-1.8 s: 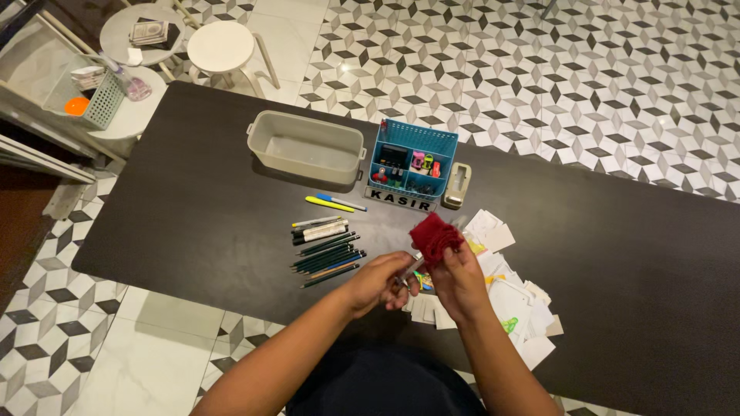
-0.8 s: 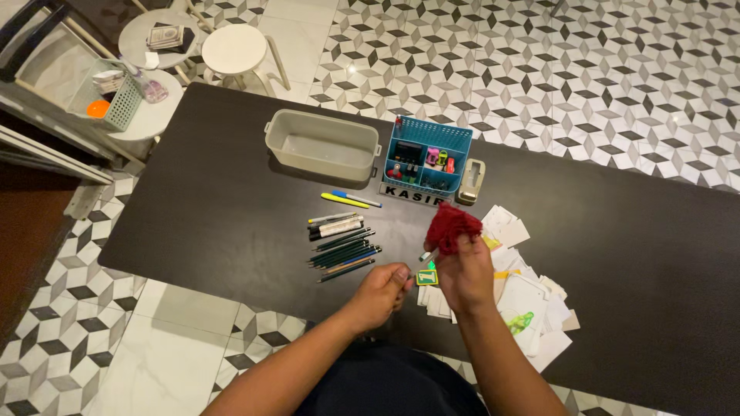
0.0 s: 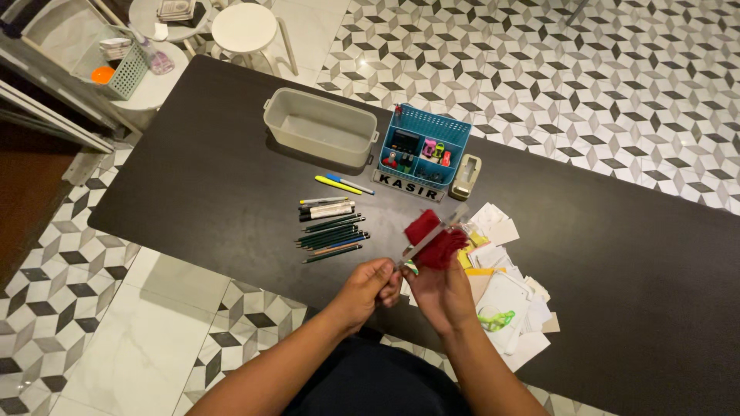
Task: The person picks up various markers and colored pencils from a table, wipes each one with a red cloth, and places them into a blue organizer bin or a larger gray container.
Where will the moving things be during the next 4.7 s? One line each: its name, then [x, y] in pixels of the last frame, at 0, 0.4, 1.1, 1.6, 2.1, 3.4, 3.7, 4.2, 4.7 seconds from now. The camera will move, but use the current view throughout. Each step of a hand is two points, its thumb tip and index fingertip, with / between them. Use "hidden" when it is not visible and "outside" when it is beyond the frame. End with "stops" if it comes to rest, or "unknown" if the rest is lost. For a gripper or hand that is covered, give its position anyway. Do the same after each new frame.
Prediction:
red cloth: [435, 239] [445, 239] [403, 247] [384, 246] stops
thin metal ruler: [428, 239] [421, 265] [390, 224] [404, 189] [409, 142] [393, 116] [392, 116] [393, 115] [390, 110]
left hand: [390, 265]/[392, 286] [392, 276]/[393, 298] [367, 246]/[370, 263] [373, 206]/[374, 224] [378, 164]/[379, 171] [391, 114]/[391, 108] stops
right hand: [457, 251]/[431, 234] [447, 250]/[446, 226] [402, 247]/[403, 237] [417, 190]/[418, 178] [434, 123]/[437, 114] [396, 112]/[398, 105] stops

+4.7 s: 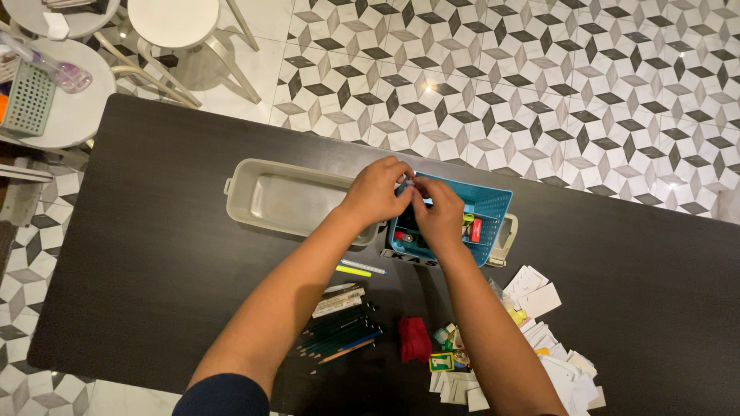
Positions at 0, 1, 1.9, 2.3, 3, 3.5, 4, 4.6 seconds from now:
red cloth: [415, 339] [415, 339] [415, 339] [415, 339] [405, 347] [413, 359] [433, 360] [387, 404]
left hand: [410, 189]/[410, 178] [410, 187]/[409, 179] [409, 189]/[409, 179] [405, 183]/[402, 173] [355, 365]/[354, 353] outside/[376, 413] outside outside/[360, 402]
right hand: [413, 190]/[417, 178] [414, 191]/[416, 182] [416, 192]/[415, 182] [418, 194]/[420, 182] [401, 360]/[405, 326] [420, 405]/[404, 365] [444, 397]/[443, 359] outside/[389, 411]

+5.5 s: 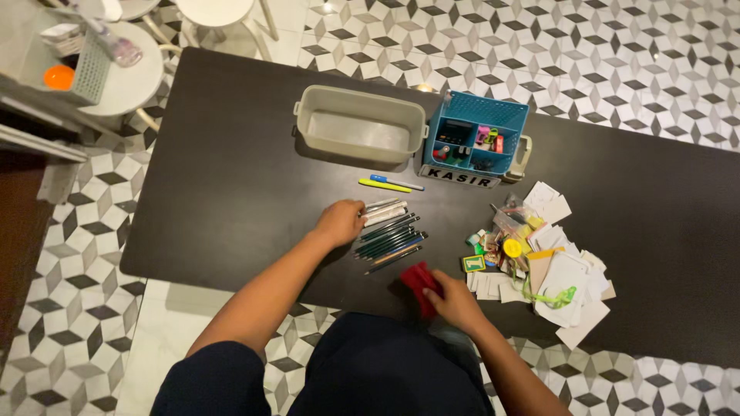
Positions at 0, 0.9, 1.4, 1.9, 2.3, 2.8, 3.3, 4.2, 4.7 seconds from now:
red cloth: [421, 287] [424, 250] [437, 214] [441, 246] [508, 227] [472, 262] [475, 260] [460, 266] [456, 261]
yellow highlighter: [384, 185] [394, 203] [411, 223] [460, 237] [463, 241] [491, 247] [512, 249] [495, 250] [496, 248]
left hand: [364, 218]/[362, 214] [367, 213]/[367, 208] [379, 231]/[382, 230] [415, 262]/[419, 263] [425, 251]/[431, 257] [451, 257]/[450, 259] [457, 258]/[450, 267] [438, 262]/[435, 268] [440, 266]/[445, 252]
right hand: [425, 291]/[430, 277] [426, 252]/[426, 242] [449, 233]/[438, 197] [443, 259]/[437, 239] [520, 239]/[502, 216] [470, 281]/[474, 245] [467, 274]/[461, 250] [457, 272]/[449, 246] [451, 270]/[434, 248]

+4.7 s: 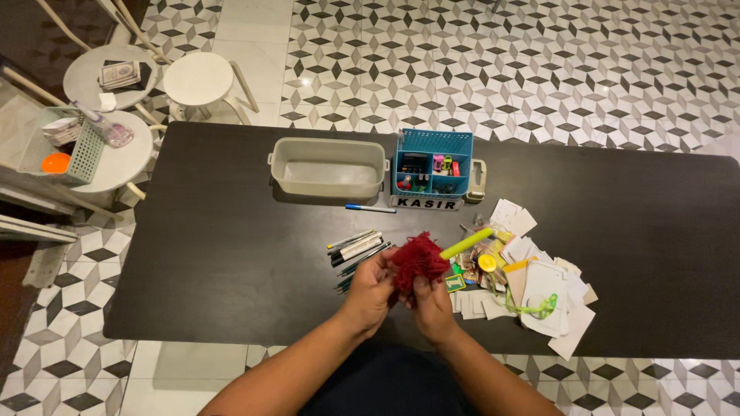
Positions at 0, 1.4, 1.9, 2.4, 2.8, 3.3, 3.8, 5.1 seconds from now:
red cloth: [417, 261] [406, 266] [414, 268] [401, 251] [410, 245] [399, 235] [393, 246] [383, 233]
yellow highlighter: [456, 248] [435, 265] [437, 279] [414, 262] [406, 242] [404, 255] [398, 275] [391, 265]
left hand: [405, 269]/[409, 257] [379, 275]/[379, 277] [376, 290]/[393, 257] [389, 265]/[387, 240] [390, 253]/[387, 229] [387, 236]/[394, 219] [380, 245]/[395, 232] [369, 234]/[380, 222]
right hand: [418, 275]/[403, 260] [405, 283]/[382, 269] [399, 283]/[416, 253] [418, 283]/[425, 247] [429, 273]/[419, 273] [415, 276]/[418, 272] [404, 295]/[407, 297] [394, 285]/[403, 289]

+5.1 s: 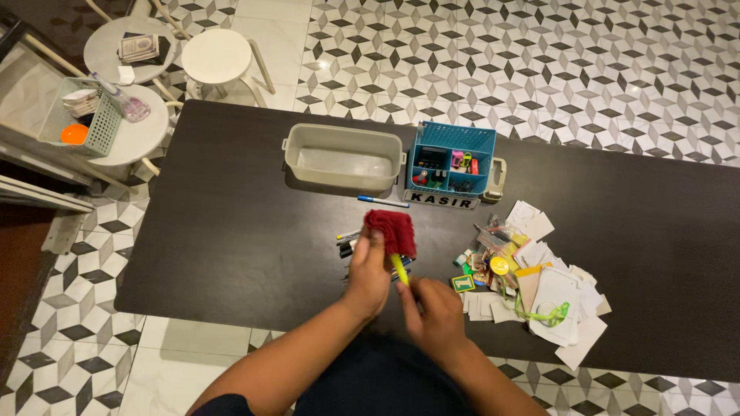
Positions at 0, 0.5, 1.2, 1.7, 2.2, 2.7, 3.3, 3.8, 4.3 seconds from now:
red cloth: [391, 232] [388, 224] [409, 242] [396, 231] [421, 260] [424, 287] [399, 249] [415, 269] [424, 261]
yellow highlighter: [398, 266] [396, 259] [399, 219] [401, 266] [422, 233] [439, 261] [445, 244] [446, 244] [462, 223]
left hand: [376, 233]/[388, 220] [373, 222]/[388, 212] [395, 237]/[408, 227] [382, 225]/[398, 217] [414, 251]/[419, 234] [423, 279]/[424, 272] [382, 245]/[390, 232] [411, 257]/[419, 253] [423, 249]/[426, 247]
right hand: [400, 286]/[409, 291] [398, 282]/[406, 285] [406, 268]/[415, 270] [397, 296]/[407, 269] [463, 259]/[458, 250] [448, 260]/[444, 253] [485, 234]/[477, 228] [466, 235]/[461, 227] [480, 213]/[482, 199]

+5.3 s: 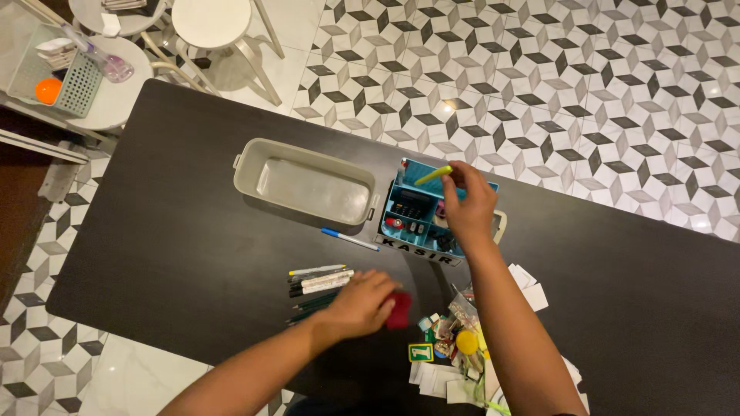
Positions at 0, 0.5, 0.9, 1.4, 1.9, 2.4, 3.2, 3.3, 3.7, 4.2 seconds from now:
yellow highlighter: [432, 176] [421, 167] [414, 167] [410, 167] [410, 167] [410, 168] [403, 174] stops
left hand: [391, 303]/[398, 285] [393, 185]/[397, 173] [394, 171]/[400, 156] [395, 175]/[401, 159] [391, 182]/[395, 165] [384, 194]/[390, 178] [340, 264]/[343, 255] [329, 267]/[330, 259] [297, 281]/[297, 270] [293, 286]/[295, 274]
right hand: [445, 177]/[452, 163] [422, 171]/[427, 164] [415, 171]/[420, 163] [411, 172]/[416, 168] [411, 171]/[416, 165] [410, 172]/[415, 169] [412, 182]/[417, 180] [415, 198]/[419, 195] [397, 309]/[386, 280] [394, 325]/[397, 312]

